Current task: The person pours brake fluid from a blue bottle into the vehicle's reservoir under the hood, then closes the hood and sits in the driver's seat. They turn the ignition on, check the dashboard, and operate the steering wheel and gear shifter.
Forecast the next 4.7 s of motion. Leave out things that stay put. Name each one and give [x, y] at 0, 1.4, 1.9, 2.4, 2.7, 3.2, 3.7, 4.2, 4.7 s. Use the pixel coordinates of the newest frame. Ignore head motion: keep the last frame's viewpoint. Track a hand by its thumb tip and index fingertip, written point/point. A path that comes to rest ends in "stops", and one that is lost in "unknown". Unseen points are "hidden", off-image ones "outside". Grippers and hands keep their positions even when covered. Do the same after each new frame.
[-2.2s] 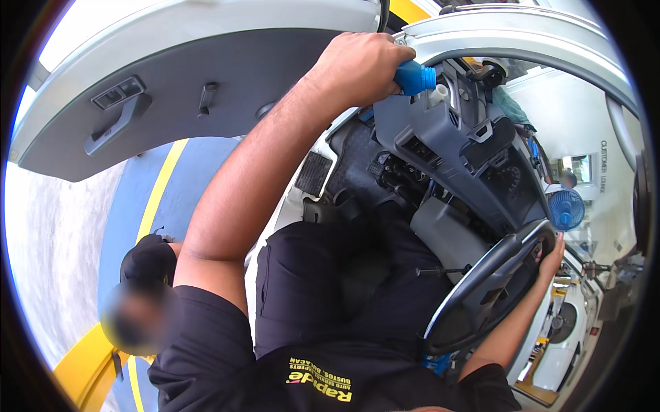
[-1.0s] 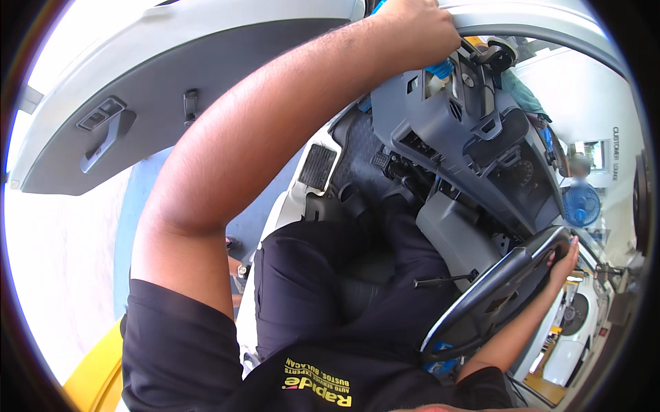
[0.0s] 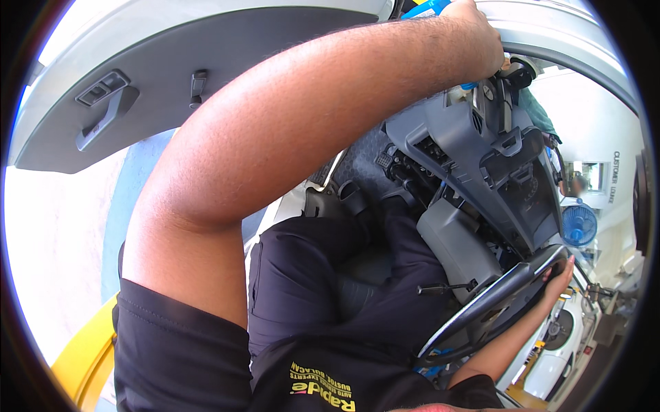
blue brake fluid bottle: [431, 11] [439, 13] [441, 15] [441, 16] [440, 16] [425, 15] [425, 17] [442, 73] [348, 140]
left hand: [472, 62]/[470, 56] [477, 59]/[479, 50] [466, 74]/[487, 63] [464, 77]/[485, 62] [463, 77]/[485, 62] [452, 68]/[467, 61] [457, 70]/[467, 61] [421, 77]/[436, 55] [356, 157]/[353, 120]
right hand: [573, 257]/[562, 257] [574, 258]/[564, 255] [573, 259]/[563, 257] [573, 260]/[563, 256] [573, 260]/[563, 257] [573, 259]/[563, 257] [573, 260]/[564, 257] [574, 258]/[563, 256] [582, 273]/[582, 261]

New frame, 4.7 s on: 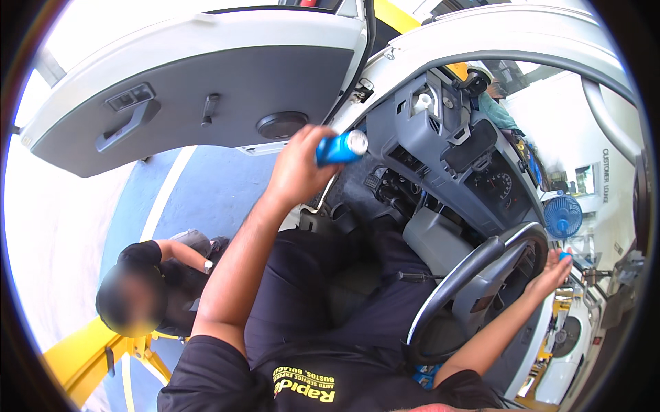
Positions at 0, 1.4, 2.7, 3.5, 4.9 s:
blue brake fluid bottle: [332, 150] [287, 315] [335, 363] [449, 358] [551, 246]
blue bottle cap: [565, 257] [304, 324] [327, 381] [454, 337] [571, 237]
left hand: [339, 165]/[336, 134] [289, 323]/[279, 304] [358, 379]/[366, 360] [476, 381]/[511, 343] [400, 90]/[397, 72]
right hand: [569, 256]/[568, 247] [306, 345]/[328, 315] [319, 345]/[341, 312] [427, 383]/[463, 325] [556, 249]/[552, 235]

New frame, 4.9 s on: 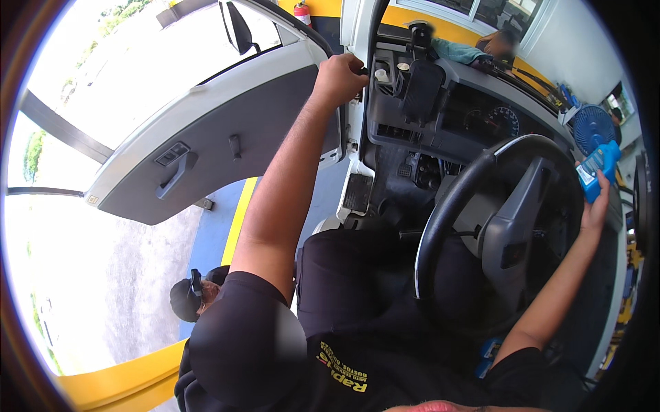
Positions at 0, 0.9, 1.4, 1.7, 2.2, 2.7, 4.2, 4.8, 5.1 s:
black reservoir cap: [364, 72] [384, 70] [382, 67] [382, 69] [384, 69] [393, 75] stops
left hand: [364, 78]/[358, 65] [376, 73]/[382, 69] [377, 71]/[383, 64] [373, 74]/[381, 66] [375, 82]/[380, 74] [373, 91]/[380, 84] [388, 71]/[379, 64] [382, 72]/[383, 67] [386, 72]/[372, 70]

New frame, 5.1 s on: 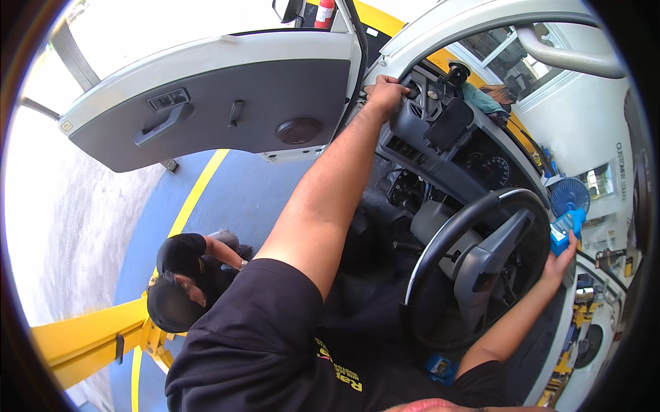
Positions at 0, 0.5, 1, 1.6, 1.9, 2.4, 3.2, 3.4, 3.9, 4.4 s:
blue brake fluid bottle: [564, 231] [570, 228] [579, 256] [487, 354] [468, 350] [460, 359] [468, 352] [467, 348] [455, 363] [455, 363]
left hand: [408, 91]/[394, 85] [323, 214]/[308, 206] [329, 290]/[305, 259] [302, 295]/[281, 286] [337, 355]/[332, 349] [347, 294]/[334, 295] [368, 309]/[361, 303] [369, 308]/[361, 304] [360, 309]/[351, 303] [360, 304]/[352, 299]
right hand: [572, 231]/[565, 221] [576, 224]/[571, 215] [584, 247]/[579, 236] [488, 350]/[504, 344] [464, 351]/[476, 346] [461, 365]/[470, 359] [467, 341]/[471, 342] [468, 336]/[473, 335] [460, 335]/[472, 328] [458, 341]/[464, 338]

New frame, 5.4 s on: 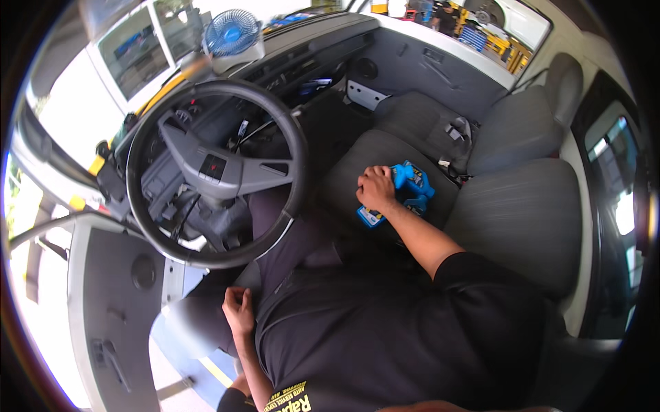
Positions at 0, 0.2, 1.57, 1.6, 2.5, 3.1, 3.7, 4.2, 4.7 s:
left hand: [247, 288]/[244, 292] [245, 284]/[243, 287] [252, 289]/[249, 293] [253, 289]/[249, 292] [146, 167]/[129, 170] [148, 166]/[131, 171] [148, 172]/[129, 176] [150, 179]/[131, 188] [148, 190]/[135, 198]
right hand: [362, 188]/[363, 185] [360, 187]/[361, 182] [363, 188]/[365, 184] [363, 188]/[365, 184] [233, 91]/[246, 83] [239, 97]/[248, 82] [233, 95]/[243, 93] [250, 67]/[252, 56] [277, 133]/[281, 128]

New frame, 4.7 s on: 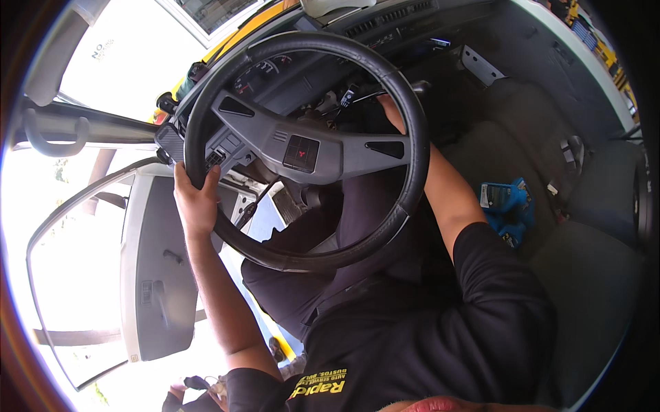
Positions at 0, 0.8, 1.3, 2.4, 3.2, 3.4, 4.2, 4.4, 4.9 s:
right hand: [385, 98]/[389, 92] [347, 76]/[351, 75] [348, 75]/[351, 73] [351, 74]/[351, 72] [347, 81]/[354, 73] [346, 79]/[354, 73] [350, 79]/[357, 72] [353, 82]/[354, 75] [358, 81]/[358, 71]

